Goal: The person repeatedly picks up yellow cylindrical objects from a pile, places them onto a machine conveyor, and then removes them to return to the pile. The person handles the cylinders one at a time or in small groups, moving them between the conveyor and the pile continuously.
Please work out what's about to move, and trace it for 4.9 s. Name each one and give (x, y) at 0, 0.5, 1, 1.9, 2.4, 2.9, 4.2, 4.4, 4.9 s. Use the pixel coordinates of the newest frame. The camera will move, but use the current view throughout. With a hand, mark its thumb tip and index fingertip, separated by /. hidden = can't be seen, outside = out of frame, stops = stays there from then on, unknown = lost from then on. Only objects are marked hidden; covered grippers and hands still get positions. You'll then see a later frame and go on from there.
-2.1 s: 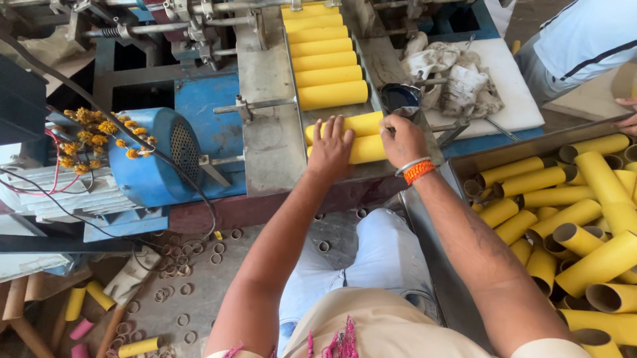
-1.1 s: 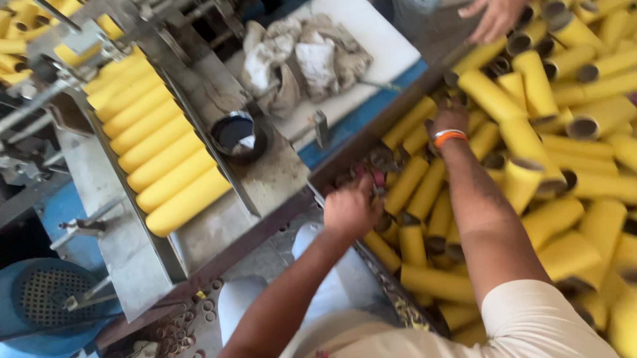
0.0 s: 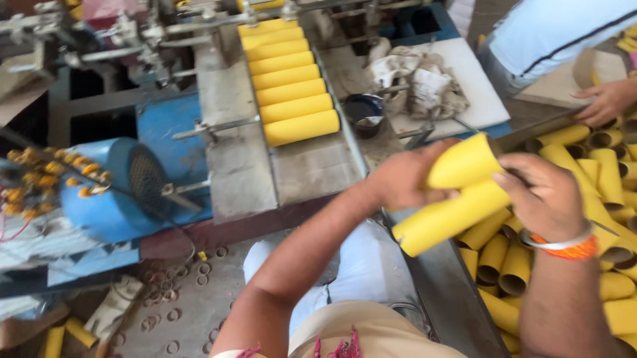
yellow cardboard tube: (460, 165) (320, 151) (318, 165) (309, 124) stops
yellow cardboard tube: (453, 214) (372, 186) hidden hidden hidden hidden hidden hidden hidden
yellow cardboard tube: hidden hidden hidden hidden (496, 212) (480, 222) (335, 162) (320, 166) (306, 126)
left hand: (446, 196)/(449, 139) (329, 161)/(329, 131) (339, 178)/(339, 144) (474, 229)/(467, 212) (481, 223)/(473, 209) (478, 227)/(473, 211) (334, 180)/(334, 150) (326, 186)/(324, 151) (482, 218)/(470, 204)
right hand: (498, 178)/(497, 161) (408, 160)/(408, 146) (401, 170)/(407, 150) (498, 226)/(498, 218) (467, 202)/(475, 201) (484, 228)/(484, 210) (367, 161)/(374, 142) (441, 188)/(451, 173) (455, 185)/(464, 169)

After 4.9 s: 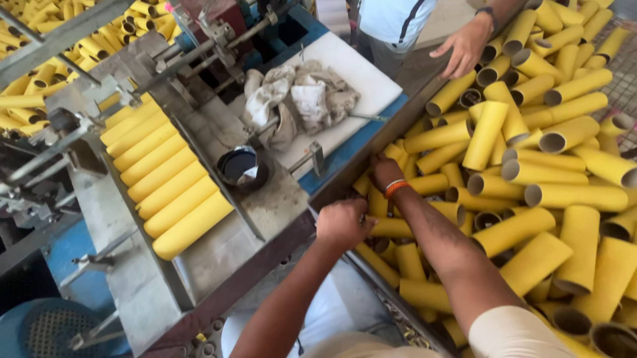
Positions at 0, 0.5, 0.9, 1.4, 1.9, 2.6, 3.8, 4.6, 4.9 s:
yellow cardboard tube: hidden (375, 187) (376, 187) (198, 248) (147, 219) stops
yellow cardboard tube: hidden (404, 187) (390, 217) (264, 261) (238, 248) (154, 204) stops
yellow cardboard tube: hidden hidden hidden hidden hidden hidden (387, 195) (175, 251) (171, 240)
yellow cardboard tube: hidden hidden hidden hidden hidden hidden (404, 209) (242, 268) (224, 274)
left hand: (378, 223)/(363, 212) (369, 218)/(354, 208) (346, 230)/(331, 193) (219, 256)/(195, 223) (217, 260)/(190, 235) (280, 252)/(266, 234) (369, 232)/(356, 224) (210, 248)/(183, 220) (197, 234)/(170, 215)
right hand: (371, 177)/(372, 158) (391, 162)/(394, 150) (404, 187)/(405, 175) (267, 232)/(260, 218) (227, 226)/(221, 218) (428, 211)/(434, 197) (405, 191)/(412, 187) (256, 241)/(244, 228) (236, 247)/(224, 237)

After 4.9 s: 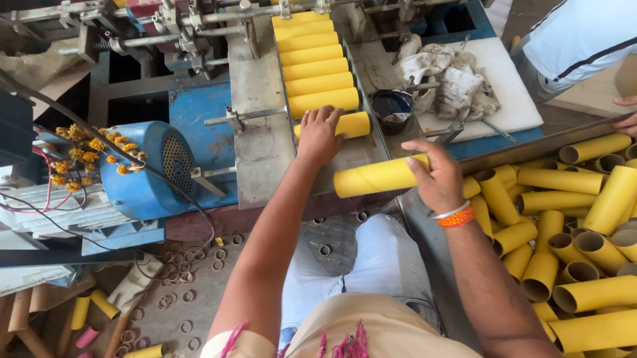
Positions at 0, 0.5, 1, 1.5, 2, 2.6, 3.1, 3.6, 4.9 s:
yellow cardboard tube: (334, 127) (339, 150) (328, 74) stops
yellow cardboard tube: hidden hidden hidden hidden (496, 183) (488, 190) (486, 177) (348, 116) (328, 83)
yellow cardboard tube: hidden hidden hidden hidden hidden (480, 217) (487, 224) (352, 141) (332, 104)
left hand: (351, 136)/(344, 107) (355, 165)/(357, 131) (405, 172)/(420, 155) (499, 195)/(506, 186) (498, 196)/(500, 189) (467, 218)/(475, 201) (467, 218)/(472, 152) (350, 160)/(342, 116) (499, 231)/(484, 204)
right hand: (408, 160)/(407, 145) (442, 226)/(445, 209) (459, 308)/(461, 297) (495, 188)/(495, 176) (473, 196)/(472, 188) (472, 191)/(473, 187) (528, 190)/(530, 176) (373, 111)/(374, 104) (499, 183)/(529, 168)

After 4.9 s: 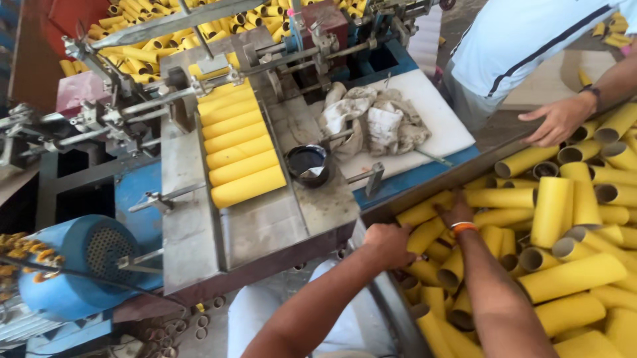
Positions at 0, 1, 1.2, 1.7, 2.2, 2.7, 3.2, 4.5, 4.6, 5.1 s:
yellow cardboard tube: (425, 210) (424, 226) (311, 215) (228, 212) (233, 169) (230, 149) stops
yellow cardboard tube: (426, 235) (415, 259) (317, 258) (238, 228) (242, 185) (235, 167) stops
left hand: (418, 258)/(404, 231) (384, 271)/(381, 212) (316, 264)/(294, 208) (266, 237)/(252, 203) (258, 200)/(243, 164) (429, 262)/(420, 247) (419, 260)/(409, 248) (409, 269)/(414, 249) (413, 272)/(421, 249) (445, 293)/(478, 270)
right hand: (428, 201)/(453, 181) (475, 247)/(468, 231) (386, 224)/(378, 212) (300, 204)/(281, 196) (429, 238)/(431, 220) (416, 275)/(421, 251) (412, 288)/(415, 265) (453, 298)/(459, 274) (462, 305)/(470, 282) (477, 314)/(497, 293)

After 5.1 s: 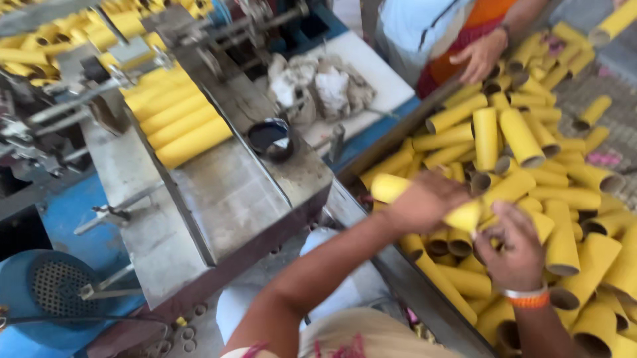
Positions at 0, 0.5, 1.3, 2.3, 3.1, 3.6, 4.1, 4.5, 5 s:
yellow cardboard tube: (423, 202) (226, 212) (228, 191) (182, 209) (215, 150) (206, 149) (178, 106) stops
yellow cardboard tube: hidden (399, 181) (498, 126) (222, 209) (225, 167) (217, 162) (188, 120) stops
yellow cardboard tube: hidden hidden hidden hidden hidden hidden (458, 154) (458, 154) (450, 168)
left hand: (445, 228)/(471, 199) (283, 197)/(260, 162) (239, 201)/(224, 172) (177, 212)/(143, 164) (230, 152)/(207, 125) (254, 157)/(235, 115) (389, 197)/(394, 188) (397, 175)/(400, 169) (392, 176)/(386, 175)
right hand: (476, 239)/(489, 216) (406, 168)/(425, 144) (496, 142)/(502, 135) (229, 167)/(208, 139) (266, 141)/(264, 119) (429, 206)/(434, 190) (428, 186)/(435, 170) (417, 185)/(417, 173) (466, 149)/(470, 133)

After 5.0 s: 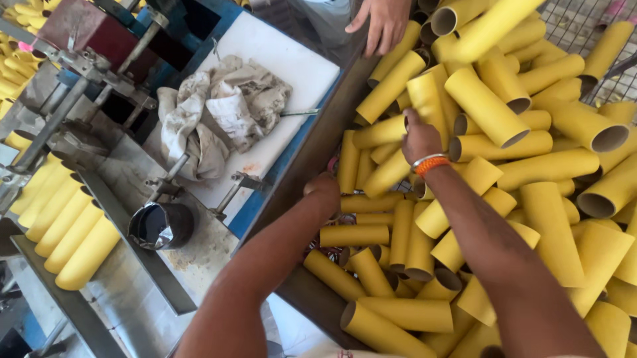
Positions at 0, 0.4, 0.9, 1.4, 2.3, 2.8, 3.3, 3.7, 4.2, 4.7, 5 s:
yellow cardboard tube: (381, 132) (448, 144) (453, 156) (448, 154) (217, 235) (111, 258) (80, 248) stops
yellow cardboard tube: (390, 171) (455, 178) (466, 188) (461, 186) (244, 273) (127, 280) (95, 266) stops
yellow cardboard tube: (370, 203) (396, 114) (407, 146) (396, 161) (82, 295) (92, 236) (68, 232) stops
yellow cardboard tube: hidden hidden hidden (387, 203) (138, 197) (130, 173) (108, 185) (62, 209) stops
yellow cardboard tube: hidden hidden hidden hidden hidden hidden hidden (376, 226) (428, 96) stops
yellow cardboard tube: hidden hidden hidden hidden hidden hidden hidden (276, 258) (343, 196) (367, 171) (403, 130)
yellow cardboard tube: hidden hidden hidden hidden hidden hidden hidden hidden hidden (402, 157) (411, 148)
yellow cardboard tube: hidden hidden hidden hidden hidden hidden hidden (288, 293) (360, 226) (362, 222) (370, 203)
left hand: (332, 194)/(328, 192) (359, 130)/(359, 117) (385, 143)/(381, 138) (381, 186)/(377, 186) (40, 334)/(29, 330) (49, 265)/(50, 253) (1, 284)/(0, 273) (202, 239)/(206, 229) (341, 198)/(337, 187) (341, 206)/(342, 202) (422, 205)/(429, 201)
right hand: (405, 136)/(405, 114) (481, 140)/(482, 122) (499, 146)/(493, 131) (491, 144)/(487, 130) (254, 216)/(244, 190) (106, 243)/(107, 238) (213, 246)/(212, 229) (414, 214)/(419, 199) (355, 175)/(359, 148) (366, 135)/(365, 126) (422, 108)/(428, 102)

